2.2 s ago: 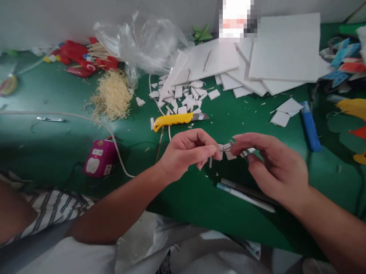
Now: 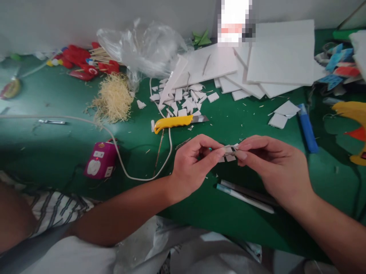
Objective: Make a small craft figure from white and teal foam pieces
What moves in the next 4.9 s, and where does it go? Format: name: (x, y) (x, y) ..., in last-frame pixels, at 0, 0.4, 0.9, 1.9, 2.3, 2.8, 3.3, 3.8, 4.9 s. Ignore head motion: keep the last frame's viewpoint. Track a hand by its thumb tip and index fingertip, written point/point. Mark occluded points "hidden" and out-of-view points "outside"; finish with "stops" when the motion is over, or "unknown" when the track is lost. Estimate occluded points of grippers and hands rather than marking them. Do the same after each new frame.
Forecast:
small grey-teal craft strip: (230, 150) (233, 154) (233, 155) (233, 158) (234, 155) (231, 152) (230, 155) (232, 155) (234, 154)
left hand: (226, 149)/(220, 155) (231, 160)/(230, 160) (235, 164)/(230, 162) (234, 162)/(225, 152) (244, 162)/(228, 159) (237, 158)/(225, 156) (236, 154)/(224, 156) (231, 157)/(230, 161) (234, 157)/(228, 165)
right hand: (232, 152)/(239, 153) (233, 155)/(239, 157) (230, 156)/(238, 158) (232, 156)/(237, 161) (232, 155)/(238, 159) (234, 151)/(233, 147) (233, 154)/(233, 156) (235, 155)/(234, 159) (239, 152)/(238, 157)

